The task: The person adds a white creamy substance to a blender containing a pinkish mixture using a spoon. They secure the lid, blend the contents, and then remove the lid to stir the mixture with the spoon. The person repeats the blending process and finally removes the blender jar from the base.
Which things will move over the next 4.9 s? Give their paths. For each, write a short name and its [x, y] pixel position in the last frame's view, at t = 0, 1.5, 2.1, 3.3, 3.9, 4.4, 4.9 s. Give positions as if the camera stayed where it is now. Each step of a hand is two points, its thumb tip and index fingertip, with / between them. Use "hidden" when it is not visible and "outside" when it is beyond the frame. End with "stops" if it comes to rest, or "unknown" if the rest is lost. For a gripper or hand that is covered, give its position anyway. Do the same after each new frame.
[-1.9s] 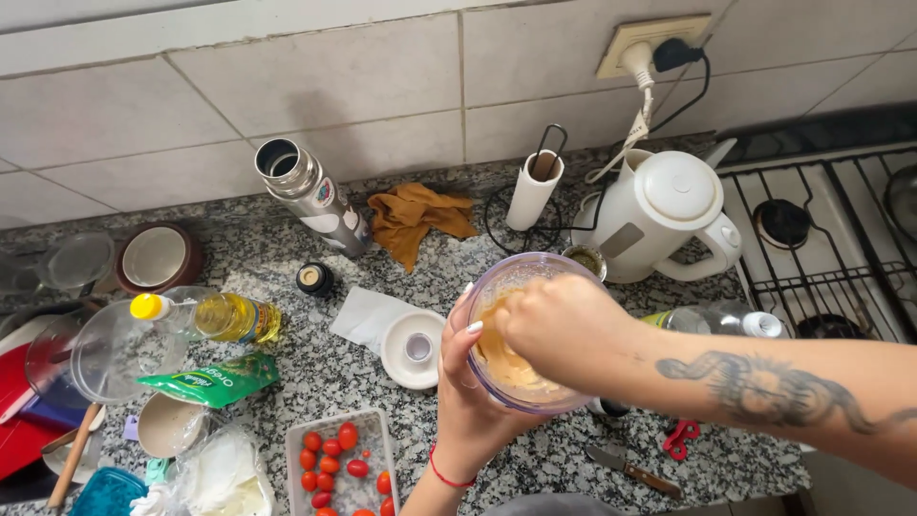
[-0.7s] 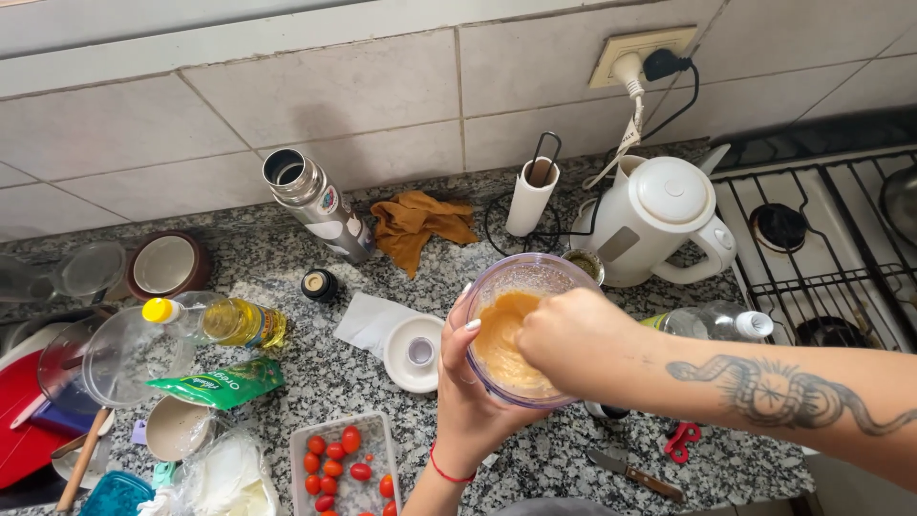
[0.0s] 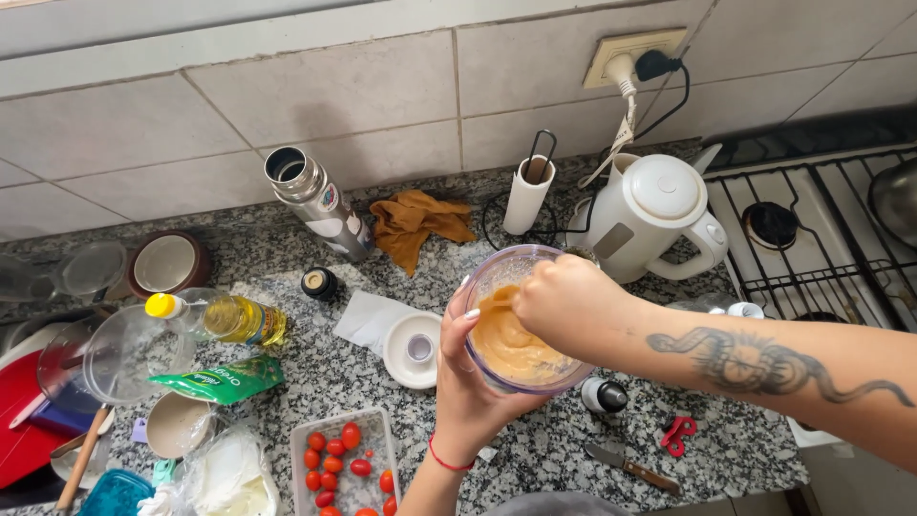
wooden-handled metal spoon: [503, 300] [582, 322] [600, 301] outside [666, 331] [636, 338] [645, 356]
left hand: [552, 389]/[474, 320] [555, 393]/[463, 305] [496, 475]/[480, 434] [524, 491]/[517, 462] [512, 513]/[502, 476] outside/[488, 484] outside/[481, 491]
right hand: [535, 314]/[538, 319] [629, 330]/[620, 311] [665, 273]/[646, 289] unknown

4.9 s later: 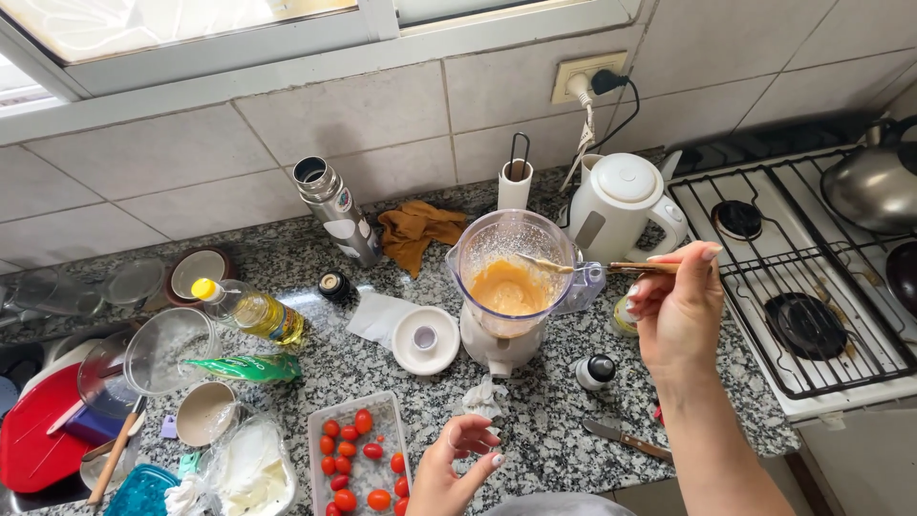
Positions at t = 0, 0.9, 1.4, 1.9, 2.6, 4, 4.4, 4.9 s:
wooden-handled metal spoon: [609, 267] outside outside outside [881, 424] hidden hidden [514, 266]
left hand: [499, 455]/[489, 426] [519, 505]/[515, 474] outside outside outside/[553, 485] [540, 300]/[479, 260] stops
right hand: [713, 249]/[661, 266] outside unknown

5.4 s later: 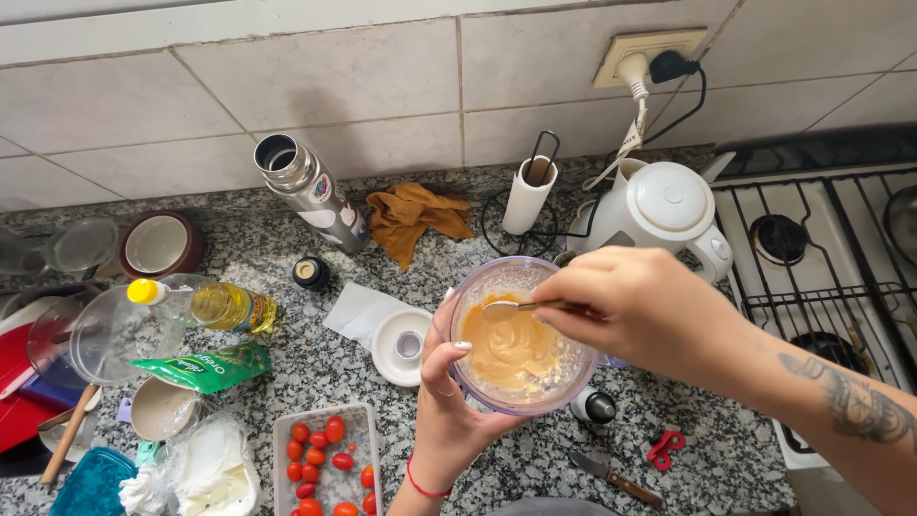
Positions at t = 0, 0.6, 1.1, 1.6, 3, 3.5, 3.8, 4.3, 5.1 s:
wooden-handled metal spoon: [533, 305] [619, 281] outside [675, 349] hidden [555, 494] [543, 451] stops
left hand: [538, 406]/[468, 353] [491, 441]/[405, 387] [487, 462]/[449, 434] [463, 481]/[431, 457] outside/[435, 488] outside outside outside outside
right hand: [541, 319]/[541, 304] [670, 212]/[674, 228] outside [779, 452]/[756, 418] unknown

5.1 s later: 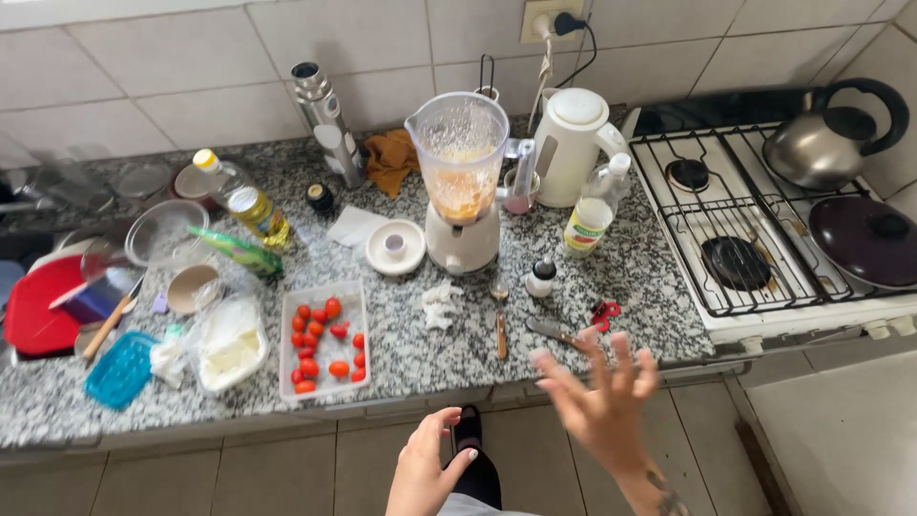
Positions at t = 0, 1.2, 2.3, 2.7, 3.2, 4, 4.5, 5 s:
clear blender jar: [460, 155] [460, 155] [466, 150] [446, 164] [420, 84] [402, 184] [405, 322] [397, 260]
black power plug with cord: [567, 23] [572, 44] hidden hidden hidden hidden hidden hidden
left hand: [472, 451]/[460, 412] [418, 312]/[402, 305] [480, 218]/[427, 185] [364, 153]/[409, 121] [322, 80]/[374, 66] [367, 247]/[365, 234] [362, 352]/[360, 336] [341, 280]/[329, 254]
right hand: [543, 379]/[539, 357] [571, 36]/[568, 53] [512, 90]/[509, 132] [522, 89]/[506, 144] [496, 6]/[496, 60] [460, 149]/[458, 177] [458, 324]/[459, 318] [459, 267]/[464, 258]

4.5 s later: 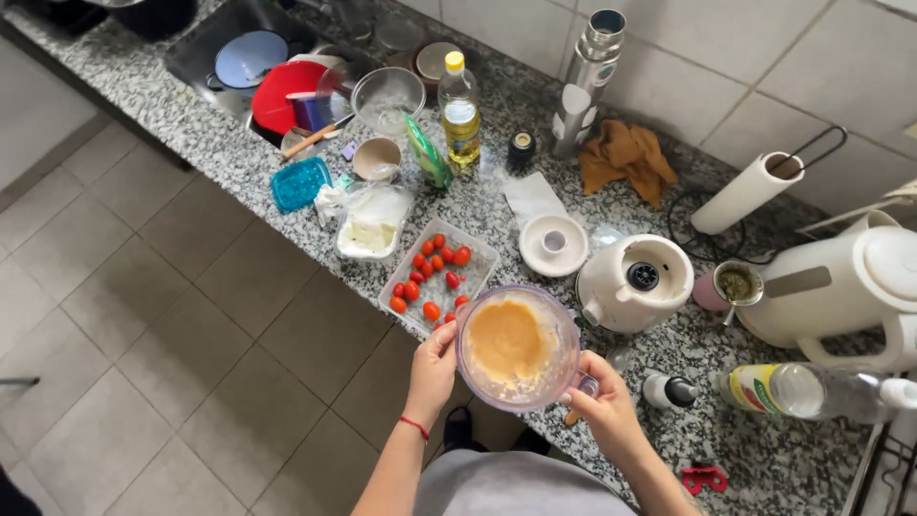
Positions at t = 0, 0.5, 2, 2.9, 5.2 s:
clear blender jar: [516, 345] [556, 318] [723, 239] [766, 257] hidden
left hand: [463, 336]/[471, 319] [492, 292]/[500, 259] [601, 355]/[579, 192] [634, 306]/[638, 201] unknown
right hand: [560, 394]/[566, 387] [612, 383]/[623, 371] [793, 325]/[833, 345] [798, 291]/[817, 300] [916, 277]/[904, 271]

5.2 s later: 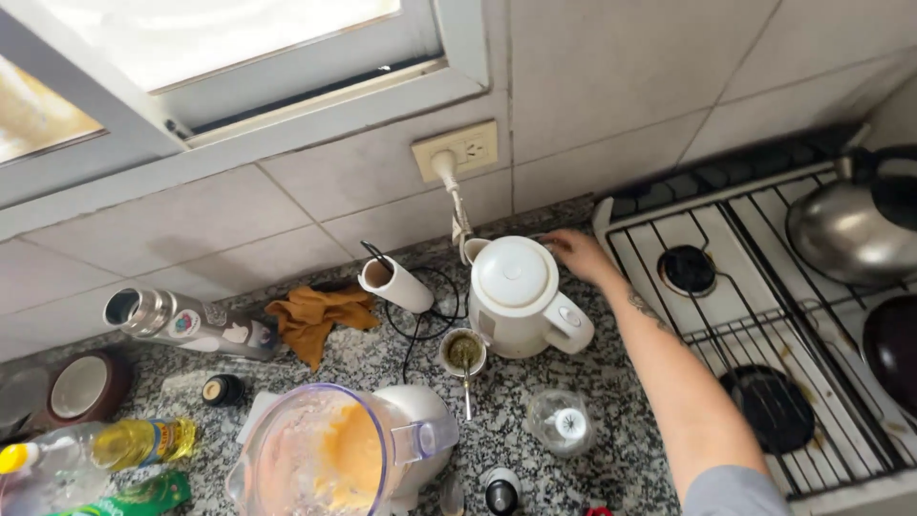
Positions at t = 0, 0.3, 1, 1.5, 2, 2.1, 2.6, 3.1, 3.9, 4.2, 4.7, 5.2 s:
clear blender jar: hidden hidden [339, 458] [336, 455] [336, 455] [336, 455] [336, 455] [336, 455] [336, 455] [336, 455] [351, 476] [353, 483]
white round blender lid: [319, 453] [319, 453] [319, 453] [319, 453] [319, 453] [319, 453] [319, 453] [319, 453] [327, 443] [218, 394] [346, 412] [352, 407]
black power plug with cord: hidden hidden [553, 200] [522, 184] [516, 178] [521, 188] [486, 171] [473, 149] [444, 208] stops
right hand: [548, 244]/[543, 238] [518, 254]/[514, 249] [546, 205]/[550, 194] [558, 158]/[539, 163] [531, 175]/[537, 165] [524, 184]/[532, 173] [503, 168]/[506, 159] [486, 153]/[506, 140] outside outside/[435, 460] [402, 417]/[402, 440] [394, 425]/[407, 457]

